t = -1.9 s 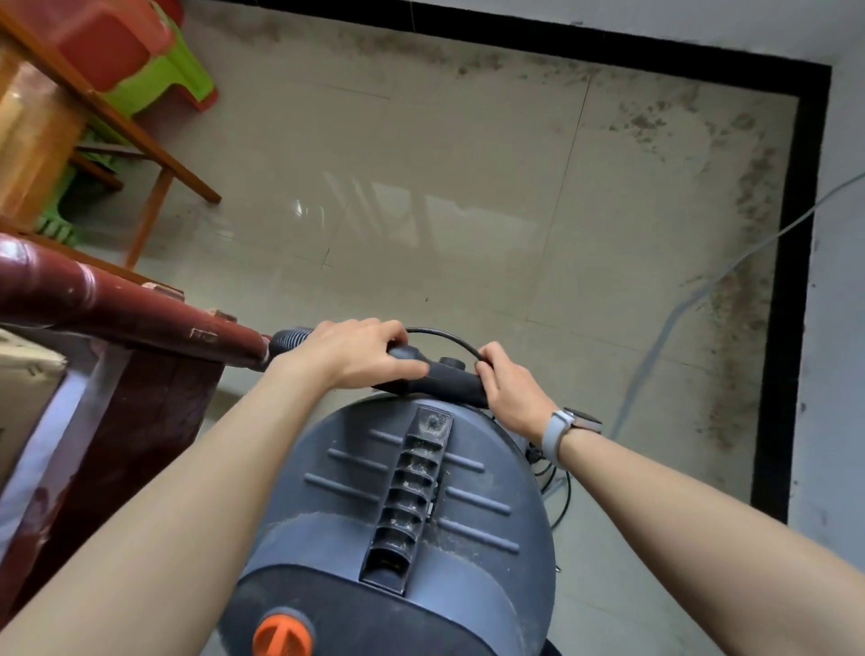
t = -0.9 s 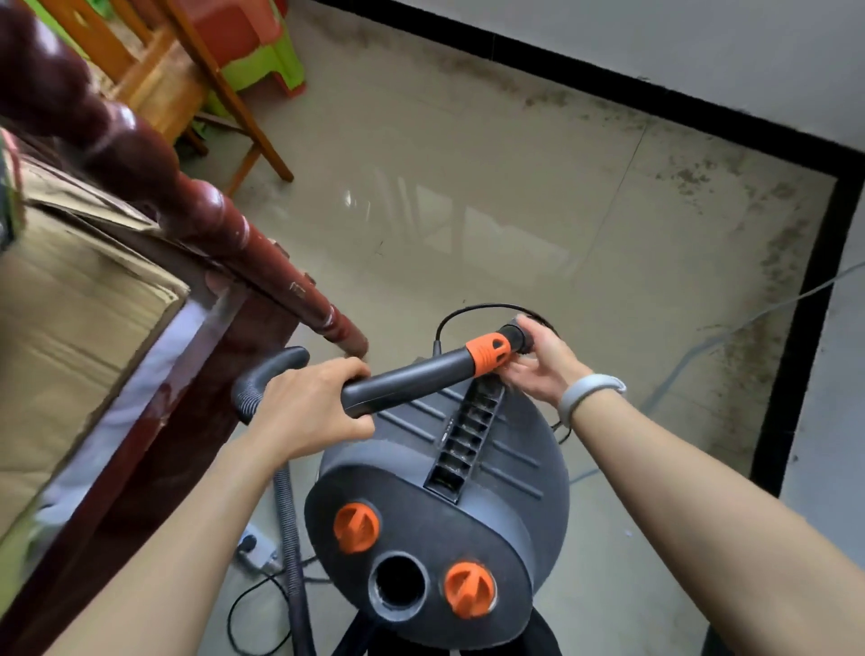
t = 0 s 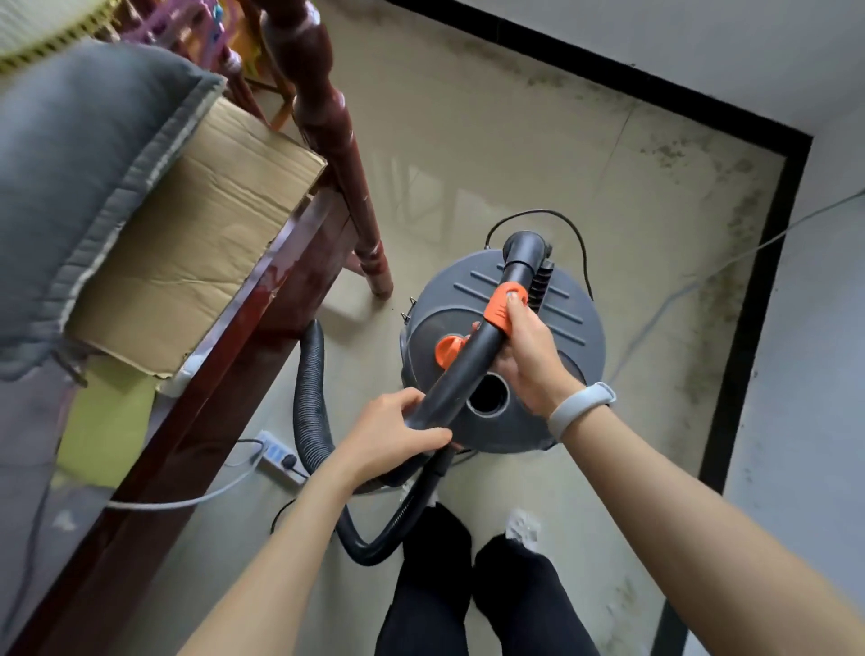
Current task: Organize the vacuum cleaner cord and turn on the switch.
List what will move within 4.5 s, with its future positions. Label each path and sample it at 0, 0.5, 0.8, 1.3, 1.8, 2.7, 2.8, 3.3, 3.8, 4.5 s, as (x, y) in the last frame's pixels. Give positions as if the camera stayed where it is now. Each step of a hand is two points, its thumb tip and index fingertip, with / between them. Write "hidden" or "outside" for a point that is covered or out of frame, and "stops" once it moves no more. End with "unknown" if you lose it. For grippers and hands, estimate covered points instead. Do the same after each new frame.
gray canister vacuum cleaner: (503, 352) (503, 352) (507, 354) (507, 344) (527, 310) (500, 273) (496, 267) stops
black vacuum hose wand with orange collar: (462, 372) (414, 442) (436, 409) (429, 354) (482, 315) (500, 300) (500, 303) (525, 335) (528, 327) (526, 328)
left hand: (449, 436)/(433, 427) (434, 513)/(417, 512) (457, 476)/(440, 479) (454, 409)/(433, 411) (520, 363)/(483, 361) (550, 355)/(524, 347) (556, 354)/(523, 348) (550, 357)/(543, 365) (550, 339)/(537, 352) (550, 341)/(537, 346)
right hand: (507, 289)/(489, 296) (535, 403)/(539, 373) (518, 321)/(533, 313) (512, 297)/(553, 269) (510, 276)/(512, 228) (487, 229)/(471, 216) (500, 226)/(484, 231) (529, 279)/(518, 284) (562, 235)/(569, 232) (565, 226)/(570, 235)

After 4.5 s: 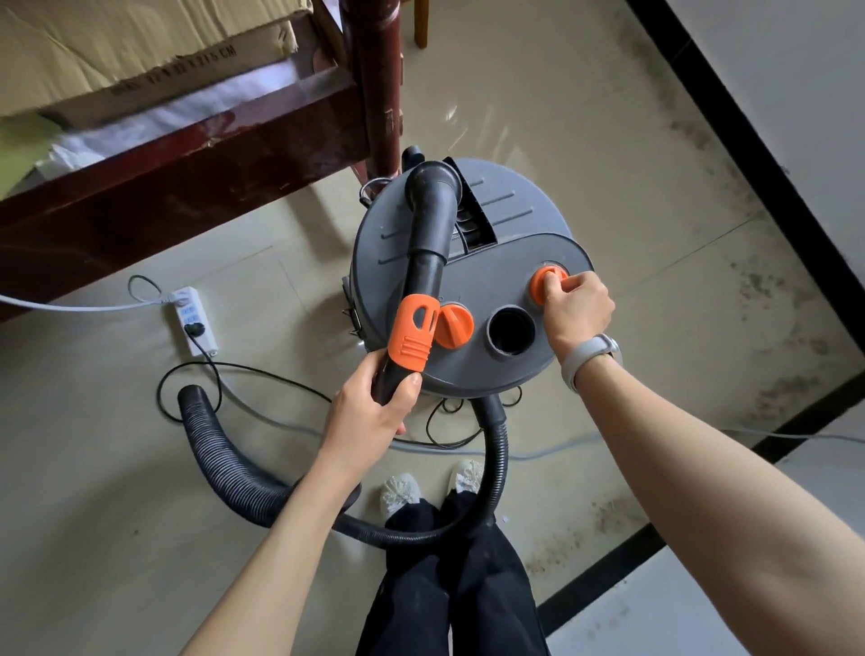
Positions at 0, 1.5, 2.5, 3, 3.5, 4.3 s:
black vacuum hose wand with orange collar: (408, 348) (384, 392) outside outside outside outside
left hand: (417, 380)/(410, 376) (399, 425)/(391, 417) outside outside outside outside
right hand: (560, 272)/(562, 286) (472, 339)/(467, 347) outside outside outside outside

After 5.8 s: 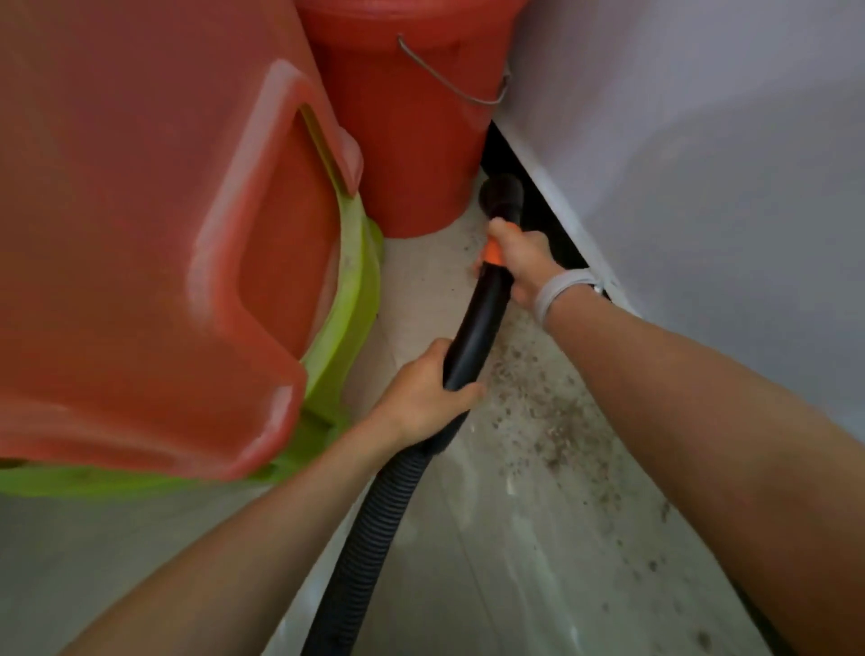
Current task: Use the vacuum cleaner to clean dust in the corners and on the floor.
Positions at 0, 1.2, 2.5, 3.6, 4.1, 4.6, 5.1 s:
black vacuum hose wand with orange collar: (480, 318) (478, 312) (417, 365) (448, 308) (459, 357) (470, 412) (395, 429)
left hand: (485, 381)/(467, 355) (467, 352)/(450, 331) (427, 415)/(407, 407) (456, 332)/(445, 340) (460, 388)/(448, 389) (466, 448)/(445, 445) (405, 468)/(382, 470)
right hand: (479, 231)/(487, 239) (479, 243)/(478, 253) (409, 288)/(414, 298) (453, 244)/(452, 264) (472, 291)/(465, 311) (490, 337)/(479, 361) (385, 350)/(387, 370)

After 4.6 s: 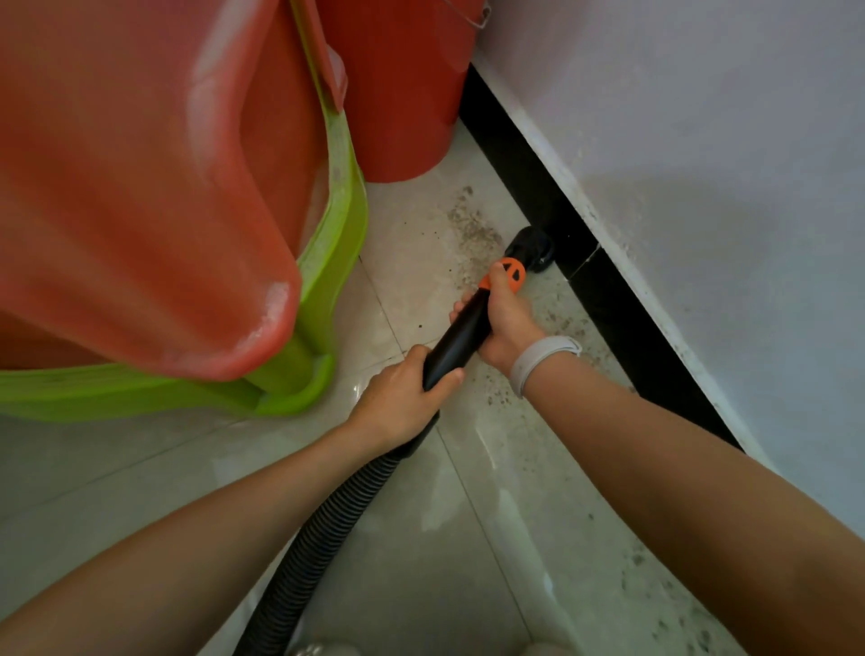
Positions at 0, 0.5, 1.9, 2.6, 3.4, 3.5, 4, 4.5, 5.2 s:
black vacuum hose wand with orange collar: (462, 335) (389, 350) (463, 311) (406, 368) (414, 423) (425, 422) (425, 354) (409, 314) (436, 327)
left hand: (461, 365)/(439, 367) (403, 383)/(377, 391) (466, 329)/(443, 338) (407, 390)/(397, 421) (417, 443)/(405, 486) (430, 443)/(414, 483) (437, 389)/(401, 394) (412, 335)/(402, 348) (441, 351)/(424, 367)
right hand: (480, 264)/(469, 289) (376, 273)/(378, 293) (471, 226)/(465, 253) (392, 293)/(391, 320) (411, 330)/(402, 360) (431, 330)/(421, 360) (435, 260)/(428, 287) (428, 227)/(428, 252) (462, 254)/(446, 277)

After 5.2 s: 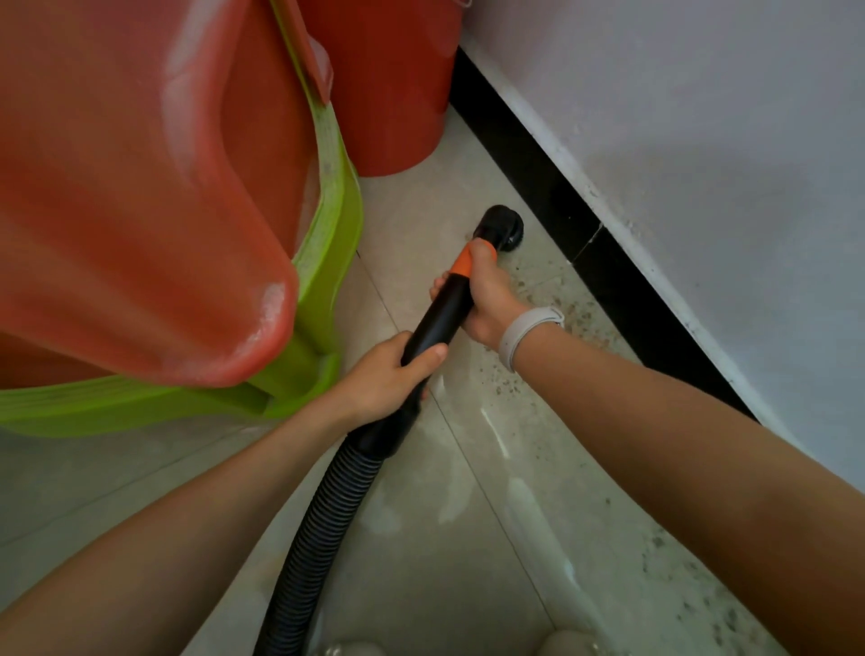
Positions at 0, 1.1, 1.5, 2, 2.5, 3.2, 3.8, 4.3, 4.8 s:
black vacuum hose wand with orange collar: (439, 319) (459, 341) (395, 314) (413, 343) (431, 391) (423, 330) (436, 325) (440, 268) (477, 353)
left hand: (445, 343)/(429, 360) (460, 370)/(439, 390) (398, 337)/(388, 361) (411, 372)/(396, 396) (425, 424)/(400, 446) (425, 355)/(408, 379) (437, 351)/(417, 375) (447, 284)/(423, 306) (476, 376)/(442, 392)
right hand: (461, 242)/(447, 268) (485, 260)/(470, 285) (409, 237)/(403, 259) (436, 269)/(424, 291) (472, 317)/(454, 339) (445, 257)/(431, 279) (463, 255)/(446, 280) (456, 202)/(445, 222) (517, 288)/(503, 306)

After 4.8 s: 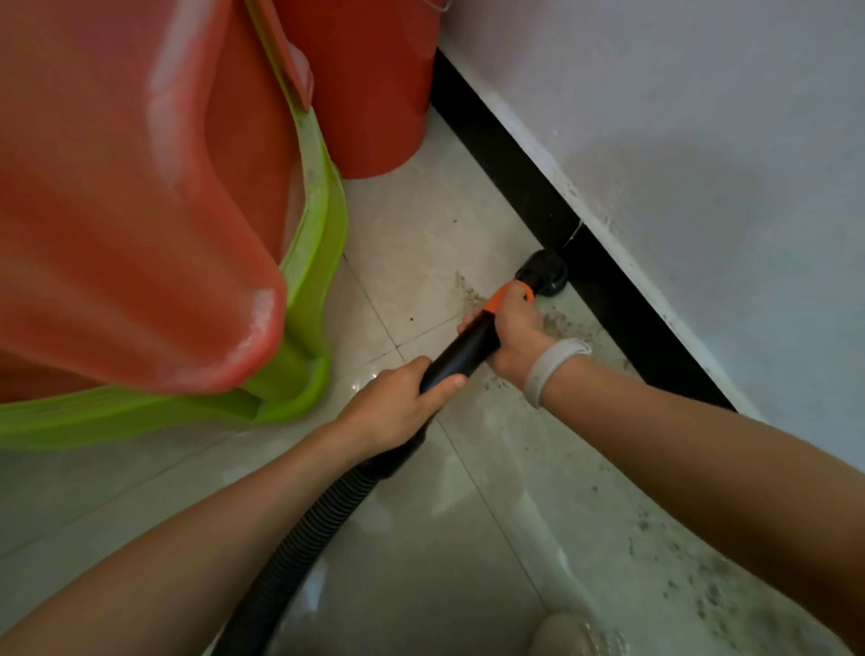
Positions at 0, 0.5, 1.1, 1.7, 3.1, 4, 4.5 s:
black vacuum hose wand with orange collar: (464, 352) (389, 295) (431, 380) (409, 440) (320, 527) (360, 552) (305, 602)
left hand: (463, 374)/(431, 391) (390, 318)/(366, 336) (429, 405)/(396, 420) (409, 455)/(392, 497) (311, 545)/(301, 595) (350, 564)/(326, 618) (319, 632)/outside
right hand: (501, 287)/(488, 305) (399, 223)/(391, 250) (456, 301)/(442, 324) (424, 348)/(407, 384) (348, 419)/(345, 443) (415, 452)/(406, 469) (328, 479)/(318, 500)

